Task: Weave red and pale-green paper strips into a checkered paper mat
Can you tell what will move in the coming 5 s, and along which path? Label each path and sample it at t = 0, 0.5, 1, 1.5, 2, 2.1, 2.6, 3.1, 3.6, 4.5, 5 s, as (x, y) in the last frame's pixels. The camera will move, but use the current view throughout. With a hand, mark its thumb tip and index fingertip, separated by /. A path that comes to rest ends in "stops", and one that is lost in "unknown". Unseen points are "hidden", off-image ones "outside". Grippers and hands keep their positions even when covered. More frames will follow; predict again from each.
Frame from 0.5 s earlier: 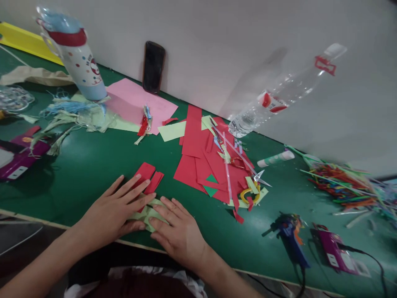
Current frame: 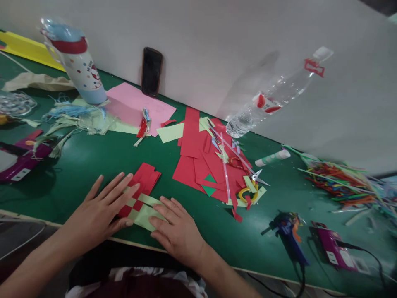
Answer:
red and pale-green woven paper mat: (141, 199) (140, 200) (142, 201) (145, 200) (137, 201) (137, 202) (133, 204) (134, 202) (135, 205) stops
left hand: (133, 216)/(141, 189) (129, 217)/(137, 189) (133, 218)/(146, 195) (150, 218)/(159, 187) (117, 232)/(129, 220) (118, 240)/(129, 225) (156, 267)/(160, 227) (160, 264)/(163, 224) (133, 214)/(139, 191) (142, 242)/(152, 206) (132, 251)/(142, 205)
right hand: (152, 234)/(149, 222) (151, 234)/(150, 220) (152, 234)/(150, 220) (153, 234)/(150, 220) (156, 231)/(152, 219) (154, 238)/(149, 225) (143, 193)/(133, 181) (138, 191)/(131, 176) (145, 201)/(141, 181) (153, 194)/(149, 175) (156, 190)/(152, 174)

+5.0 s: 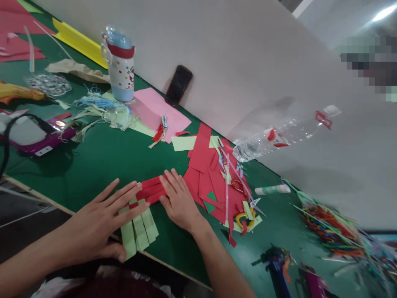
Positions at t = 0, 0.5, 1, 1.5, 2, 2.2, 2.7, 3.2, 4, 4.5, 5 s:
red and pale-green woven paper mat: (140, 207) (137, 206) (142, 207) (176, 188) (171, 187) (168, 189) (172, 175) (173, 174) (156, 170) (158, 175) (150, 180)
left hand: (127, 253)/(148, 207) (108, 253)/(123, 201) (111, 222)/(134, 194) (162, 191)/(157, 191) (165, 186)/(167, 183) (164, 187)/(163, 185) (161, 180)/(165, 166) (161, 181)/(168, 178) (155, 175)/(157, 170) (149, 171)/(153, 168) (154, 185)/(155, 179)
right hand: (161, 196)/(160, 178) (125, 264)/(122, 232) (158, 237)/(142, 224) (190, 174)/(182, 170) (218, 162)/(192, 161) (188, 175)/(184, 169) unknown

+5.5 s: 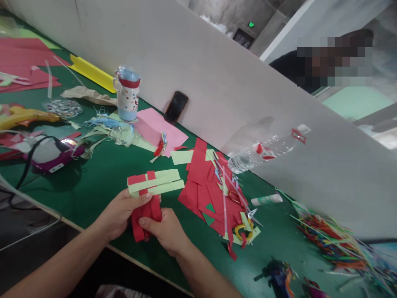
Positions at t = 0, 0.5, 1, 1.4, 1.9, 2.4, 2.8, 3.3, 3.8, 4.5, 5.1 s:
red and pale-green woven paper mat: (150, 195) (149, 201) (153, 223) (153, 222) (150, 220) (154, 202) (159, 199) (151, 208) (155, 207) stops
left hand: (154, 193)/(157, 191) (153, 201)/(152, 203) (157, 226)/(151, 231) (158, 224)/(152, 222) (155, 220)/(154, 212) (152, 206)/(159, 192) (153, 192)/(165, 189) (108, 213)/(135, 200) (141, 246)/(151, 232) (141, 256)/(155, 232) (144, 249)/(155, 224)
right hand: (138, 219)/(142, 227) (176, 205)/(174, 196) (165, 213)/(166, 204) (167, 203)/(160, 198) (163, 206)/(161, 206) (164, 208)/(156, 198) (172, 201)/(160, 195) (165, 229)/(163, 206) (181, 235)/(174, 224) (168, 239)/(166, 226) (171, 241)/(167, 228)

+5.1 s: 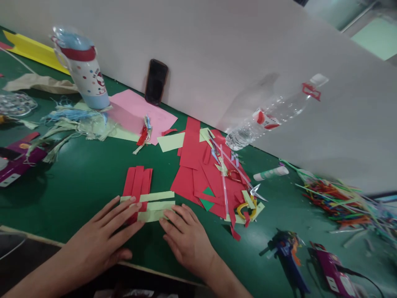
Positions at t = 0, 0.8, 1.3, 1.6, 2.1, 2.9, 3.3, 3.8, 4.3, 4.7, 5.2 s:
red and pale-green woven paper mat: (143, 199) (144, 201) (141, 201) (140, 200) (142, 201) (140, 204) (143, 203) (142, 205) stops
left hand: (136, 248)/(145, 221) (137, 235)/(154, 185) (132, 209)/(140, 179) (132, 212)/(140, 181) (156, 258)/(160, 222) (168, 275)/(172, 219) (121, 231)/(136, 219) (131, 231)/(141, 217) (134, 231)/(138, 220) (137, 225)/(134, 224) (126, 225)/(133, 225)
right hand: (166, 235)/(160, 222) (146, 241)/(153, 200) (146, 240)/(152, 200) (145, 244)/(151, 204) (144, 185)/(136, 174) (126, 187)/(115, 175) (146, 179)/(138, 168) (155, 239)/(149, 225) (155, 225)/(151, 222) (152, 220)/(148, 219) (165, 220)/(161, 218)

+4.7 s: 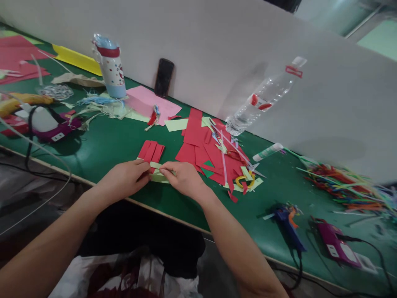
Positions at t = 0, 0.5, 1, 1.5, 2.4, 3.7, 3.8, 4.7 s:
red and pale-green woven paper mat: (153, 164) (154, 164) (153, 163) (155, 163) (153, 164) (161, 167) stops
left hand: (150, 175)/(147, 177) (141, 173)/(146, 176) (148, 177)/(150, 175) (149, 182)/(156, 176) (147, 180)/(156, 176) (162, 183)/(168, 164) (164, 186)/(171, 165) (161, 195)/(169, 164)
right hand: (162, 170)/(158, 172) (172, 175)/(168, 172) (165, 185)/(163, 179) (168, 178)/(164, 174) (171, 176)/(167, 169) (165, 146)/(161, 140) (165, 144)/(161, 137) (161, 147)/(159, 138)

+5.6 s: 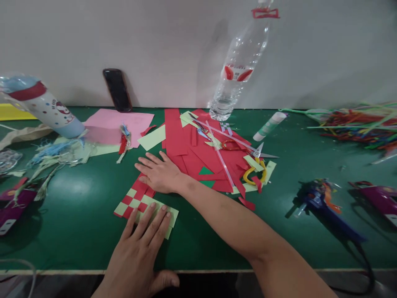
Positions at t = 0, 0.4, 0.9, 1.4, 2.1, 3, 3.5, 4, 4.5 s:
red and pale-green woven paper mat: (144, 203) (144, 205) (144, 206) (142, 203) (144, 204) (139, 209) (146, 203) (146, 201) (141, 205)
left hand: (175, 270)/(171, 215) (177, 271)/(171, 214) (178, 272)/(173, 213) (176, 282)/(171, 215) (174, 274)/(170, 213) (151, 253)/(150, 213) (127, 206)/(136, 187) (138, 188)/(135, 184) (135, 207)/(131, 188)
right hand: (138, 177)/(135, 164) (129, 187)/(121, 173) (130, 188)/(123, 176) (140, 170)/(135, 161) (139, 175)/(136, 162) (150, 186)/(140, 174) (158, 254)/(147, 224) (158, 254)/(147, 224) (158, 243)/(151, 214)

